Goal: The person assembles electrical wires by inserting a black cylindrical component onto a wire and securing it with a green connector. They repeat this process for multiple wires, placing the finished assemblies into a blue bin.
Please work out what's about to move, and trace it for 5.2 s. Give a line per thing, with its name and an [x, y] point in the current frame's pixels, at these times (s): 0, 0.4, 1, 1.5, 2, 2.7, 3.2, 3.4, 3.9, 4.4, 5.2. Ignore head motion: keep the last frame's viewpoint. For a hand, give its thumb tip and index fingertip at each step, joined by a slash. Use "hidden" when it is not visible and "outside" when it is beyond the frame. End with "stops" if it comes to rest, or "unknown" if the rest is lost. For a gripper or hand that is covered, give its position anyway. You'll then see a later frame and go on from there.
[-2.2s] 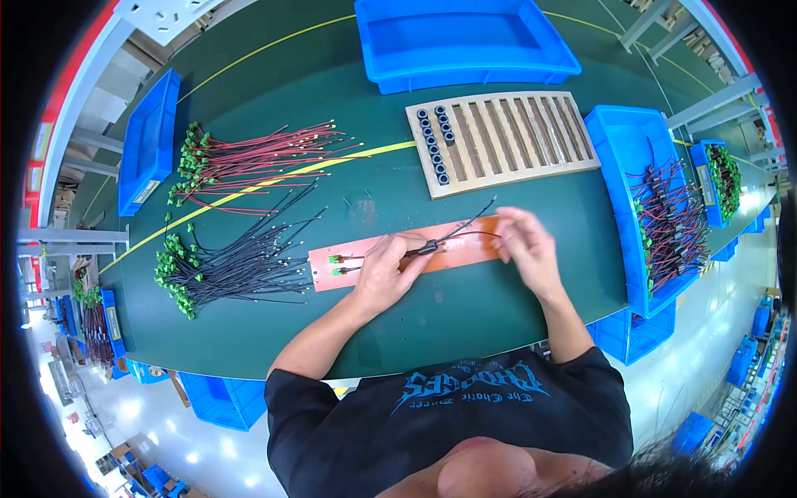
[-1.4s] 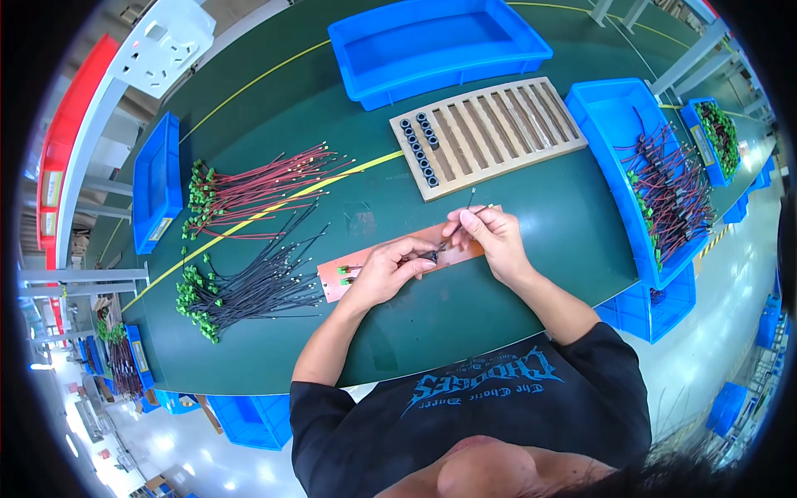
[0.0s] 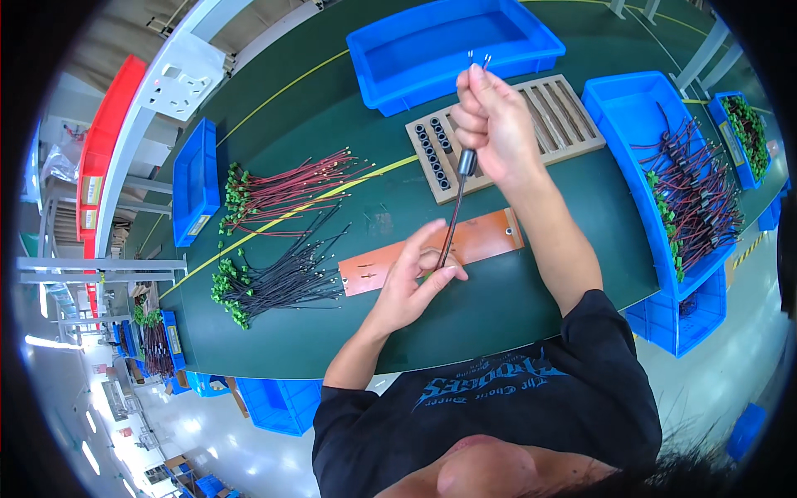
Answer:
red and black wire assembly with black cylinder and green connectors: [466, 168] [469, 170] [450, 198] [439, 214] [423, 244] [408, 228] [407, 231] [405, 234] [394, 231] [387, 238] [384, 249]
left hand: [450, 266]/[459, 251] [458, 283]/[459, 269] [480, 317]/[490, 299] [459, 290]/[455, 273] [438, 261]/[445, 260] [409, 248]/[421, 246] [407, 251]/[418, 252] [405, 252]/[415, 253] [397, 245]/[403, 241] [398, 244]/[392, 234] [398, 247]/[394, 235]
right hand: [472, 70]/[458, 88] [446, 86]/[440, 108] [413, 121]/[410, 142] [401, 131]/[393, 153] [381, 174]/[367, 192] [392, 208]/[401, 224] [390, 213]/[399, 226] [389, 216]/[397, 228] [384, 205]/[387, 218] [385, 198]/[386, 211] [386, 196]/[380, 211]

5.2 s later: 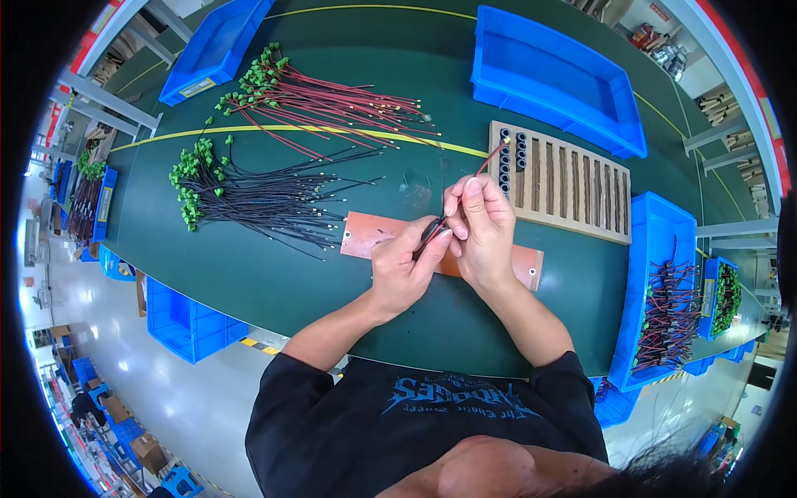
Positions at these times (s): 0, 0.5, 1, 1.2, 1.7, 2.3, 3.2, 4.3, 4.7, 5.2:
red and black wire assembly with black cylinder and green connectors: [432, 230] [429, 230] [432, 231] [430, 219] [432, 216] [449, 230] [448, 243] [447, 237] [446, 231] [542, 239]
left hand: [444, 235]/[443, 220] [439, 235]/[437, 219] [442, 236]/[439, 220] [435, 224]/[440, 214] [430, 215]/[443, 215] [445, 236]/[460, 229] [433, 226]/[459, 236] [443, 233]/[461, 237] [443, 234]/[450, 247] [464, 267]/[473, 251]
right hand: [474, 181]/[456, 192] [466, 169]/[447, 183] [464, 165]/[449, 180] [455, 159]/[439, 169] [435, 178]/[420, 174] [471, 153]/[451, 164] [470, 158]/[453, 164] [470, 157]/[450, 166] [457, 207]/[443, 203] [562, 230]/[543, 226]

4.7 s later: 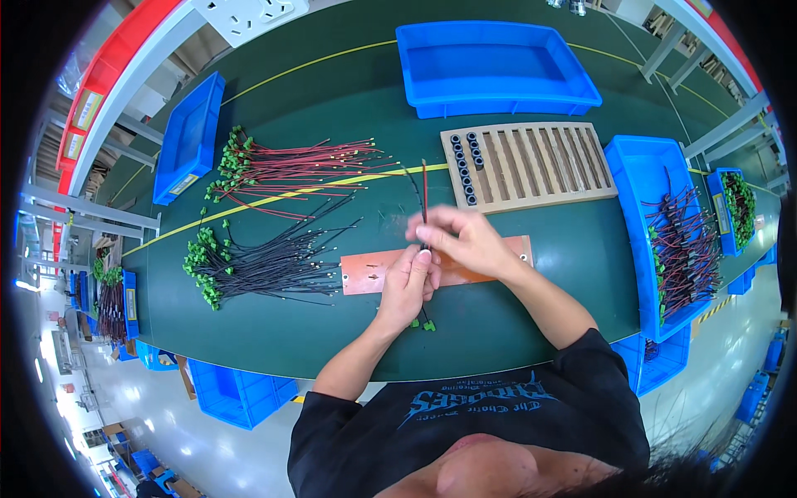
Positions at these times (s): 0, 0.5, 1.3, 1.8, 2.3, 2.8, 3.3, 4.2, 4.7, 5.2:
red and black wire assembly with black cylinder and green connectors: [425, 248] [514, 225] [681, 219] hidden hidden hidden hidden hidden hidden hidden
black cylindrical ferrite core: [478, 161] [478, 161] [478, 161] [478, 161] [483, 155] [486, 155] [486, 155] [487, 154] [488, 152] [500, 188]
red and black wire pair with green connectors: hidden hidden hidden hidden hidden hidden [269, 211] [231, 221] [172, 199] [277, 240]
left hand: [424, 252]/[437, 260] [453, 275]/[457, 258] [454, 278]/[455, 270] [462, 281]/[465, 272] [295, 221]/[297, 212] [272, 220]/[273, 214] [267, 219]/[264, 209] [227, 219]/[226, 213] [145, 195]/[143, 190] [207, 163]/[211, 155]
right hand: [422, 225]/[412, 224] [530, 209]/[513, 212] [681, 207]/[684, 209] [488, 169]/[491, 158] [483, 156]/[485, 148] [484, 155]/[486, 150] [483, 154]/[485, 150] [483, 154]/[484, 149] [483, 152]/[484, 146] [511, 134]/[505, 129]

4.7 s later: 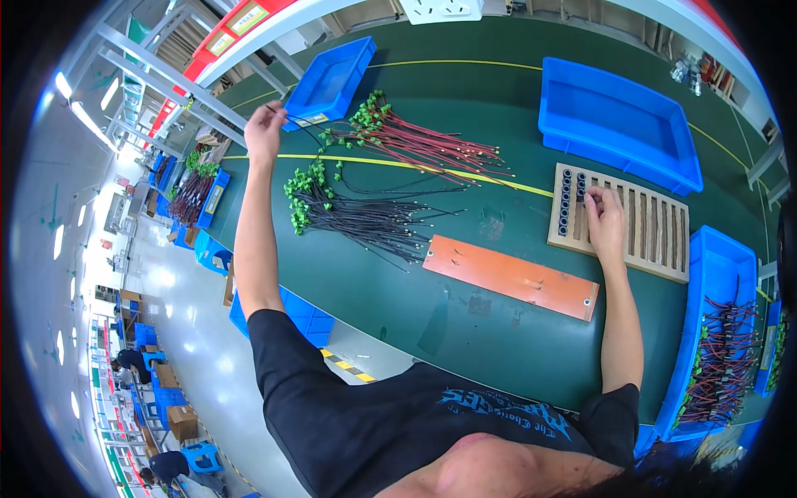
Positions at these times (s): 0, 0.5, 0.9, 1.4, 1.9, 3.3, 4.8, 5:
black cylindrical ferrite core: [593, 198] [588, 232] [581, 269] [574, 269] [572, 269] [636, 259] [507, 262] [508, 263]
red and black wire pair with green connectors: [304, 126] [386, 198] [469, 275] [474, 281] [486, 280] [544, 269] [522, 273] [523, 274]
left hand: [280, 111]/[280, 107] [359, 105]/[365, 101] [556, 287]/[547, 284] [555, 287]/[556, 288] [546, 280]/[547, 290] [504, 274]/[506, 283] [444, 255]/[451, 246] [447, 257]/[454, 248]
right hand: [588, 198]/[591, 193] [617, 190]/[614, 185] [607, 262]/[590, 259] [593, 271]/[585, 259] [581, 273]/[563, 268] [628, 250]/[608, 247] [499, 269]/[496, 263] [500, 269]/[497, 263]

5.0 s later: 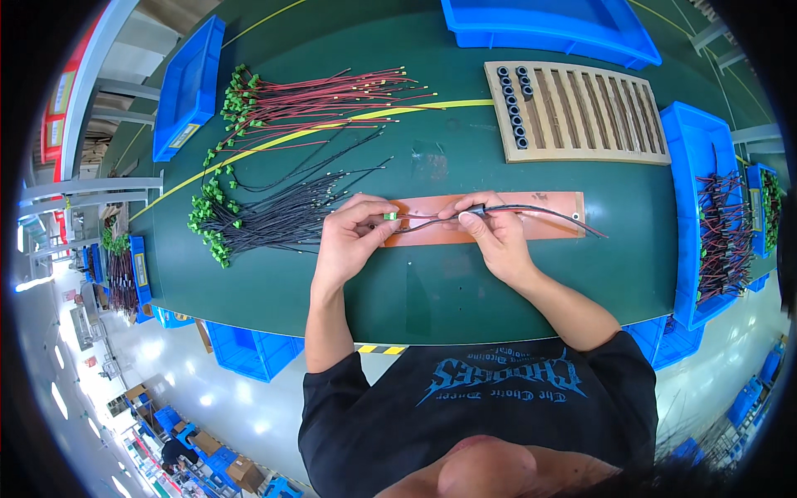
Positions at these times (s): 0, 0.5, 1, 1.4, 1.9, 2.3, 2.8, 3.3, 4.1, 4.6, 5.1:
black cylindrical ferrite core: [474, 212] [474, 207] [473, 208] [472, 210] [473, 211] [470, 213] [460, 216] [463, 206] [487, 195] [501, 188] [493, 189]
red and black wire pair with green connectors: [492, 209] [492, 205] [490, 205] [490, 206] [490, 207] [489, 210] [471, 207] [448, 190] [449, 213] [479, 171] [480, 176]
left hand: [393, 222]/[396, 208] [392, 228]/[393, 212] [386, 237]/[392, 221] [387, 235]/[390, 217] [393, 237]/[394, 224] [400, 236]/[399, 211] [454, 259]/[477, 230] [362, 168]/[373, 143] [436, 178]/[442, 173] [459, 180]/[456, 174] [463, 183]/[457, 179]
right hand: [462, 215]/[456, 208] [463, 210]/[456, 205] [461, 212]/[455, 205] [462, 214]/[456, 206] [461, 214]/[455, 207] [458, 216]/[452, 207] [448, 221]/[447, 210] [448, 211]/[454, 207] [471, 228]/[472, 211] [506, 186]/[500, 177] [507, 186]/[500, 179]

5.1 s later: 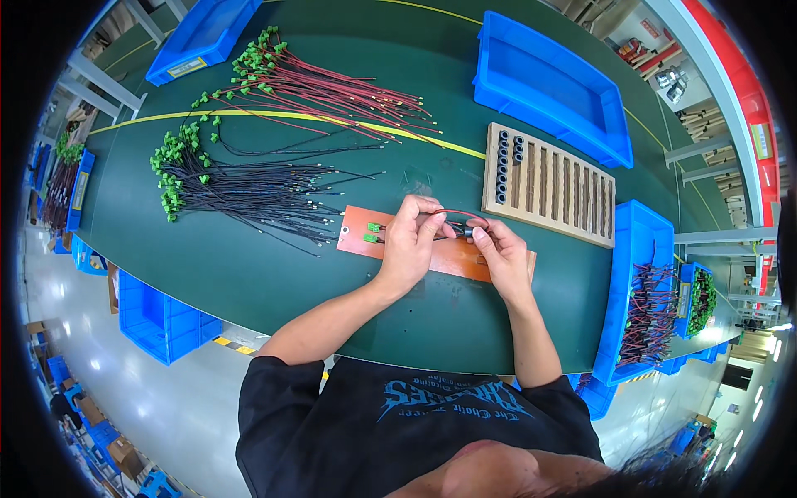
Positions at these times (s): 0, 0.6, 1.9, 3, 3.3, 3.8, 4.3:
black cylindrical ferrite core: [463, 230] [467, 233] [464, 238] [472, 245] hidden hidden hidden
red and black wire pair with green connectors: [456, 215] [456, 234] [455, 235] [470, 250] [463, 251] stops
left hand: [440, 216]/[437, 212] [445, 242]/[441, 238] [449, 245]/[444, 242] [476, 247]/[477, 250] stops
right hand: [476, 231]/[469, 224] [477, 232]/[469, 223] [485, 238]/[479, 232] [512, 248]/[510, 241] [492, 243]/[485, 241] stops

